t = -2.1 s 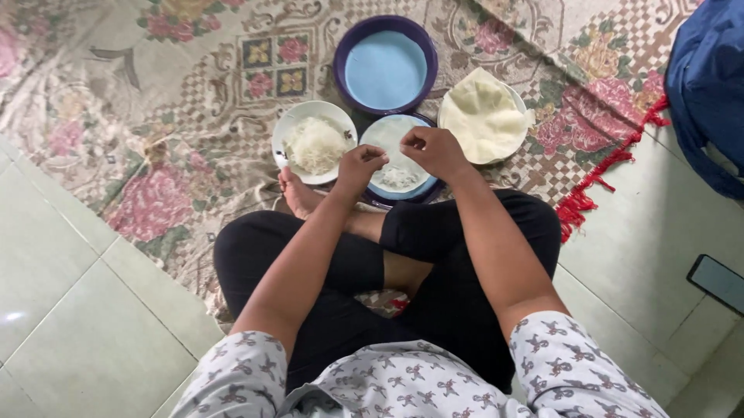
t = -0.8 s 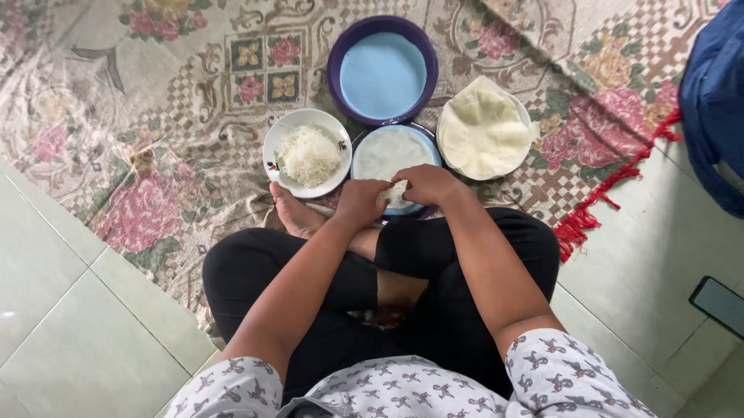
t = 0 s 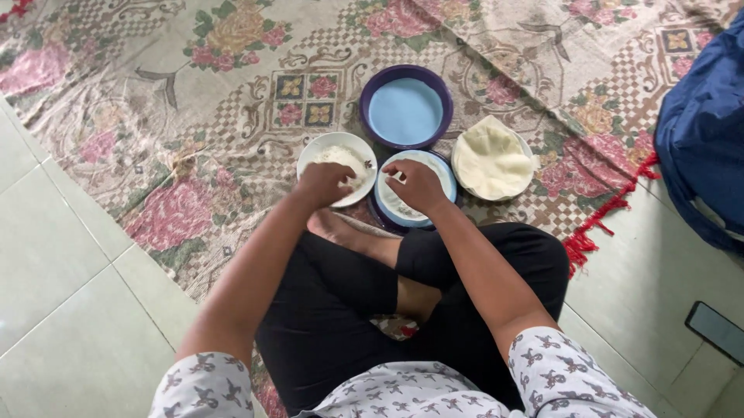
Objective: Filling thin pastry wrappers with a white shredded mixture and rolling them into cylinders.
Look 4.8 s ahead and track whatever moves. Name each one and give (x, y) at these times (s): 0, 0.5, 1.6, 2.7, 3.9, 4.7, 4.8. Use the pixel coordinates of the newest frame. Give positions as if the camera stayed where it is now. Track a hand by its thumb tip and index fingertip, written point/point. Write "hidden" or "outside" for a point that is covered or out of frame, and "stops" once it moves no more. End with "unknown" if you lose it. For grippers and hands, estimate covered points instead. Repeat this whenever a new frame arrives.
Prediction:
pinch of white shredded filling: hidden hidden hidden hidden (321, 123) (343, 136) (356, 126)
left hand: (348, 189)/(350, 178) (324, 161)/(324, 152) (329, 147)/(327, 147) (323, 149)/(321, 149) (322, 125)/(321, 123) (341, 141)/(342, 137) (354, 132)/(354, 127)
right hand: (389, 179)/(386, 170) (345, 155)/(341, 147) (335, 150)/(335, 139) (335, 142)/(338, 142) (334, 146)/(334, 146) (339, 136)/(344, 137) (351, 126)/(358, 125)

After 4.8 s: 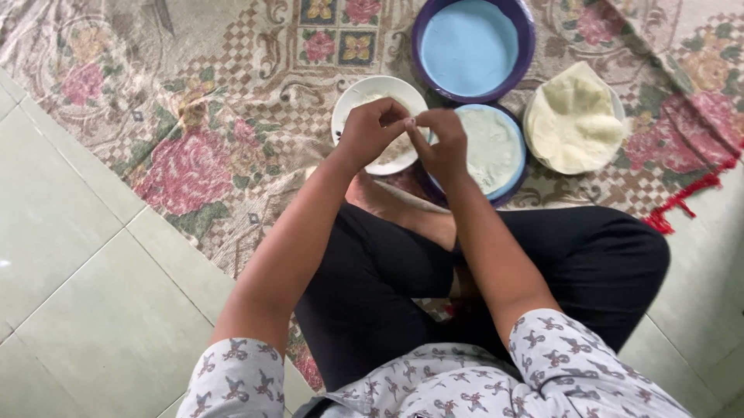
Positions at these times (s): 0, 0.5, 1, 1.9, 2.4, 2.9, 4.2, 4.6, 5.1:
pinch of white shredded filling: (410, 122) (496, 144) (477, 176) (471, 177) (471, 175) (473, 175) hidden hidden hidden
pinch of white shredded filling: hidden hidden hidden hidden hidden hidden hidden (386, 145) (390, 128)
left hand: (406, 128)/(406, 121) (491, 147)/(483, 140) (464, 177)/(468, 168) (464, 181)/(463, 170) (456, 178)/(461, 168) (461, 180)/(464, 166) (386, 155)/(383, 146) (377, 148)/(373, 145) (388, 130)/(384, 126)
right hand: (405, 124)/(414, 123) (511, 147)/(514, 142) (496, 178)/(483, 168) (485, 177)/(485, 173) (492, 174)/(486, 172) (492, 171)/(488, 170) (409, 155)/(406, 147) (393, 150)/(391, 140) (390, 141)/(389, 126)

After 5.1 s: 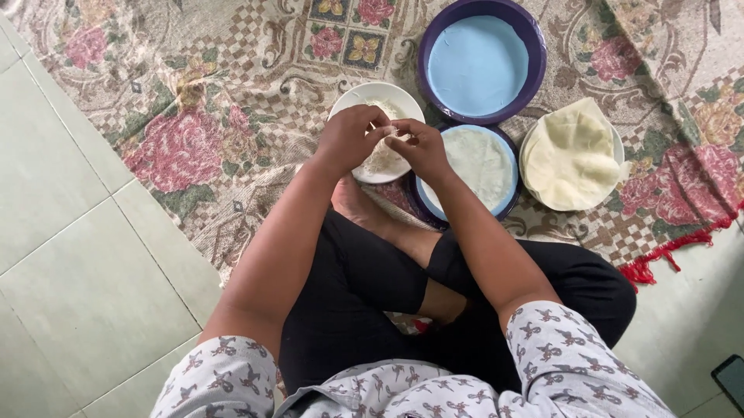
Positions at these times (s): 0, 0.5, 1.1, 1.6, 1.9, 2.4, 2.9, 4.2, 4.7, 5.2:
pinch of white shredded filling: (389, 131) (388, 131) (393, 129) (393, 128) (394, 133) (408, 131) (533, 165) (506, 209) (501, 231) (496, 251)
left hand: (387, 133)/(383, 129) (375, 136)/(375, 129) (363, 144)/(365, 142) (366, 143)/(370, 131) (390, 140)/(387, 131) (399, 140)/(401, 129) (527, 171)/(523, 159) (486, 202)/(486, 193) (488, 236)/(491, 209) (477, 252)/(483, 232)
right hand: (388, 144)/(390, 128) (395, 130)/(397, 125) (394, 133)/(395, 123) (395, 131)/(395, 120) (399, 131)/(400, 118) (412, 135)/(417, 110) (523, 188)/(530, 154) (528, 210)/(508, 195) (524, 231)/(513, 213) (524, 243)/(518, 224)

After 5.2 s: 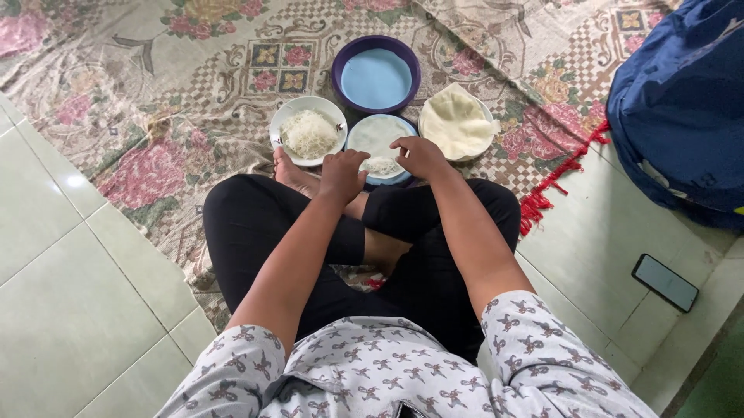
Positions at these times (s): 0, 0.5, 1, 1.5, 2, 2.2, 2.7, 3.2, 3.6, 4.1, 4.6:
pinch of white shredded filling: hidden hidden hidden hidden hidden (321, 115) (323, 106) (320, 103) (320, 98) (321, 98) (326, 103)
left hand: (367, 172)/(368, 156) (357, 166)/(359, 150) (316, 137)/(315, 129) (320, 133)/(320, 123) (317, 133)/(314, 112) (310, 131)/(313, 125) (311, 116)/(314, 108) (313, 111)/(312, 106) (312, 98)/(315, 97) (309, 101)/(311, 100) (312, 116)/(312, 110)
right hand: (398, 159)/(392, 148) (393, 155)/(386, 143) (345, 112)/(341, 103) (329, 115)/(321, 106) (319, 102)/(317, 103) (318, 100)/(316, 97) (329, 102)/(334, 97) (326, 103)/(332, 93) (324, 107)/(327, 106) (329, 96)/(331, 97) (331, 93)/(330, 96)

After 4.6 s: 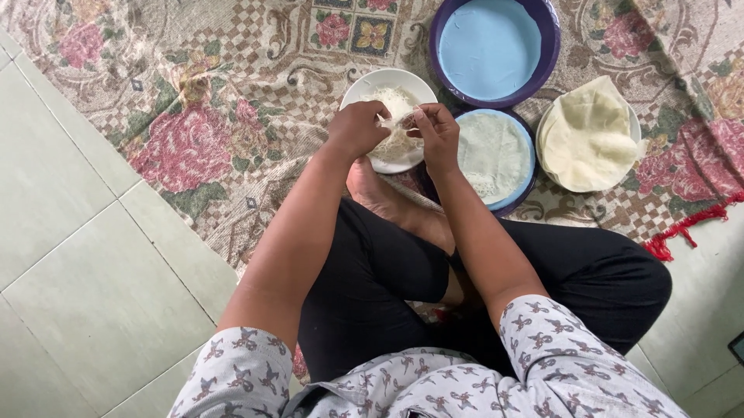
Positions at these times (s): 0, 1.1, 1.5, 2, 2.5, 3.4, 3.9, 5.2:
pinch of white shredded filling: (408, 118) (403, 115) (398, 114) (414, 114) (410, 117) (417, 115) (413, 114) (521, 183)
left hand: (384, 133)/(385, 120) (396, 113)/(397, 112) (389, 128)/(394, 111) (389, 130)/(382, 129) (395, 129)/(392, 124) (373, 135)/(372, 129) (403, 118)/(401, 115) (510, 180)/(513, 175)
right hand: (419, 110)/(416, 111) (394, 124)/(402, 117) (403, 119)/(403, 112) (420, 112)/(413, 108) (411, 113)/(407, 110) (419, 111)/(416, 107) (416, 117)/(417, 110) (542, 184)/(529, 179)

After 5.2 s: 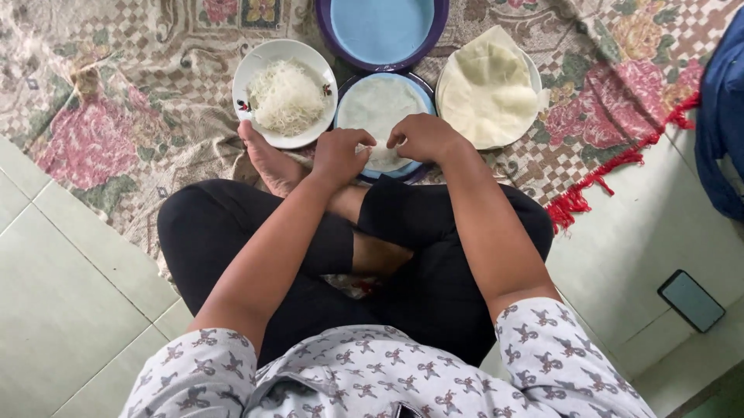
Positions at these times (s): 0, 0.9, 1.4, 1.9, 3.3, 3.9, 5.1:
left hand: (368, 151)/(372, 145) (355, 156)/(355, 149) (364, 155)/(362, 150) (364, 157)/(375, 146) (260, 129)/(259, 121) (271, 124)/(266, 110) (247, 109)/(247, 102)
right hand: (402, 150)/(393, 147) (411, 145)/(401, 140) (410, 154)/(396, 149) (402, 153)/(390, 143) (333, 148)/(326, 140) (280, 127)/(274, 115) (260, 126)/(260, 106)

